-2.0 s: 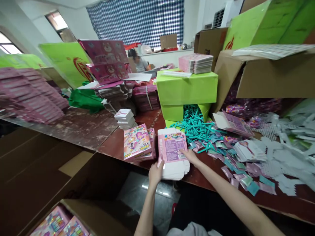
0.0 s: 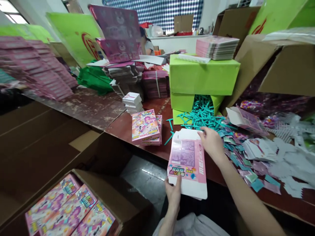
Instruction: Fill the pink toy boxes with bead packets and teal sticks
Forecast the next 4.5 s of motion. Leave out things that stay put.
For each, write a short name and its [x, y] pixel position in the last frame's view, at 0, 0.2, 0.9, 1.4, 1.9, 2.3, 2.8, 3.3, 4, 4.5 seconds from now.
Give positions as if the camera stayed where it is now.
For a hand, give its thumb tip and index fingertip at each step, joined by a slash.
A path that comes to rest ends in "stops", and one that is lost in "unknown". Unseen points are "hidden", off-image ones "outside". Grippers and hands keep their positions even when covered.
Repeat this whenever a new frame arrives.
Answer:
stack of flat pink cartons: [188, 164] [188, 158] [188, 158] [187, 157] [176, 147] [177, 150] [177, 149] [176, 144] stops
pink toy box: [247, 121] [247, 121] [247, 121] [247, 121] [247, 121] [247, 121] [247, 121] [247, 121] [246, 116] [217, 169]
teal T-shaped stick: [169, 138] [169, 138] [167, 126] hidden hidden hidden hidden hidden hidden hidden
left hand: [179, 174]/[172, 176] [180, 167]/[172, 169] [178, 165]/[173, 166] [179, 165]/[175, 165] [171, 155]/[166, 157] [136, 180]/[129, 179] [118, 166]/[109, 167] [179, 159]/[181, 156] [224, 164]/[219, 153] [213, 157]/[207, 153]
right hand: [197, 132]/[197, 129] [171, 133]/[169, 131] [168, 125]/[170, 123] [202, 127]/[207, 118] [184, 148]/[192, 136] [182, 148]/[195, 138] [181, 148]/[192, 140] [199, 137]/[207, 131] [251, 126]/[250, 128] [279, 150]/[283, 150]

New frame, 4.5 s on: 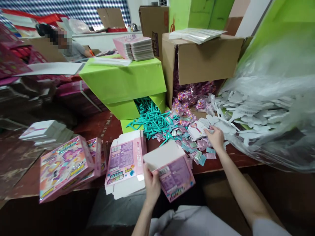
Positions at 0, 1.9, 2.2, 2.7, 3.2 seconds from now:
pink toy box: [170, 170] [182, 187] stops
white plastic pegboard: hidden hidden [218, 120] [221, 111] hidden
left hand: [154, 168]/[153, 163] [163, 143]/[164, 142] [161, 137]/[159, 138] [169, 140]/[165, 143] [169, 141]/[166, 141]
right hand: [205, 131]/[208, 129] [228, 129]/[229, 125] [222, 124]/[223, 122] [226, 107]/[223, 104] unknown

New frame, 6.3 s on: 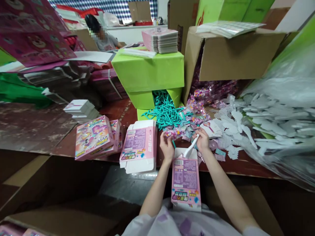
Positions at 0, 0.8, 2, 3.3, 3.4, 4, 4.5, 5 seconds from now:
left hand: [170, 137]/[166, 131] [178, 151]/[182, 149] [180, 140]/[178, 135] [180, 162]/[176, 153] [178, 163]/[175, 155] [171, 162]/[174, 157] [172, 158]/[175, 154] [173, 158]/[173, 158]
right hand: [197, 131]/[199, 130] [202, 135]/[203, 134] [202, 151]/[201, 149] [198, 161]/[197, 156] [197, 161]/[196, 158] [187, 163]/[186, 160] [187, 159]/[185, 160] [191, 159]/[190, 155]

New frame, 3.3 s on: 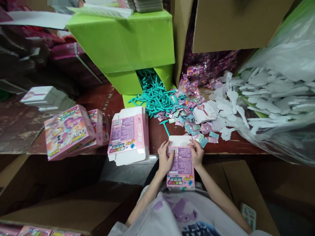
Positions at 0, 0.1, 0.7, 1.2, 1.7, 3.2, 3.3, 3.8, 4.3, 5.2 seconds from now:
pink toy box: [180, 164] [180, 165] [178, 167] [176, 166] [176, 168] [184, 165] [189, 151] [187, 152] [186, 143] [189, 159]
teal T-shaped stick: hidden hidden hidden hidden hidden [182, 189] [178, 176] [163, 150] [164, 145] [169, 134]
left hand: [172, 150]/[168, 141] [170, 150]/[167, 142] [164, 150]/[167, 145] [165, 146]/[167, 141] [166, 146]/[165, 146] [162, 179]/[163, 170] [168, 188]/[160, 171] [166, 155]/[163, 151] [167, 149]/[165, 150] [169, 150]/[155, 137]
right hand: [191, 146]/[190, 141] [190, 147]/[189, 143] [180, 149]/[179, 146] [180, 145]/[178, 146] [184, 145]/[183, 141] [191, 174]/[193, 164] [193, 166]/[194, 158] [206, 166]/[205, 159] [200, 151]/[206, 145] [215, 160]/[208, 144]

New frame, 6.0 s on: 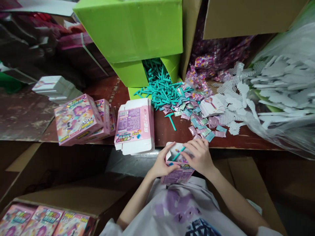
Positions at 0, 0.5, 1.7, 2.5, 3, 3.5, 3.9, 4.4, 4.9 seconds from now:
pink toy box: [178, 165] [177, 166] [175, 165] [176, 166] [174, 170] [179, 174] [177, 168] [182, 177] [183, 178]
teal T-shaped stick: [179, 154] [176, 161] [179, 153] [180, 151] [178, 163] [179, 168] [179, 160] hidden hidden
left hand: [179, 167]/[174, 144] [177, 170]/[173, 147] [167, 151]/[166, 143] [166, 153]/[171, 144] [171, 162]/[169, 155] [169, 173]/[174, 165] [164, 157]/[167, 149] [176, 156]/[175, 157] [178, 160]/[178, 159]
right hand: [182, 151]/[183, 146] [178, 158]/[182, 158] [182, 151]/[182, 144] [183, 151]/[184, 142] [183, 167]/[182, 170] [186, 170]/[184, 169] [187, 155]/[185, 153] [192, 157]/[187, 157] [192, 161]/[191, 160]

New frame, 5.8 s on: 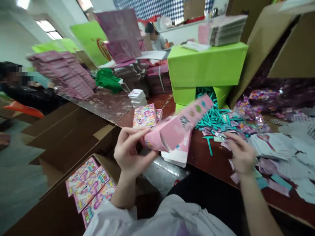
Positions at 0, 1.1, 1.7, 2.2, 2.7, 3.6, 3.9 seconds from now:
pink toy box: [177, 125] [140, 115] [140, 114] [144, 114] [143, 114] stops
flat pink toy carton: hidden hidden hidden hidden hidden [206, 145] [222, 180]
left hand: [158, 146]/[150, 132] [144, 132]/[146, 118] [115, 112]/[126, 109] [139, 110]/[144, 112] [136, 107]/[143, 112] [185, 139]/[193, 141] [209, 162]/[206, 156]
right hand: [219, 139]/[216, 136] [155, 130]/[149, 118] [160, 113]/[163, 109] [146, 119]/[158, 120] [155, 110]/[157, 108] [212, 153]/[214, 149] [235, 183]/[226, 178]

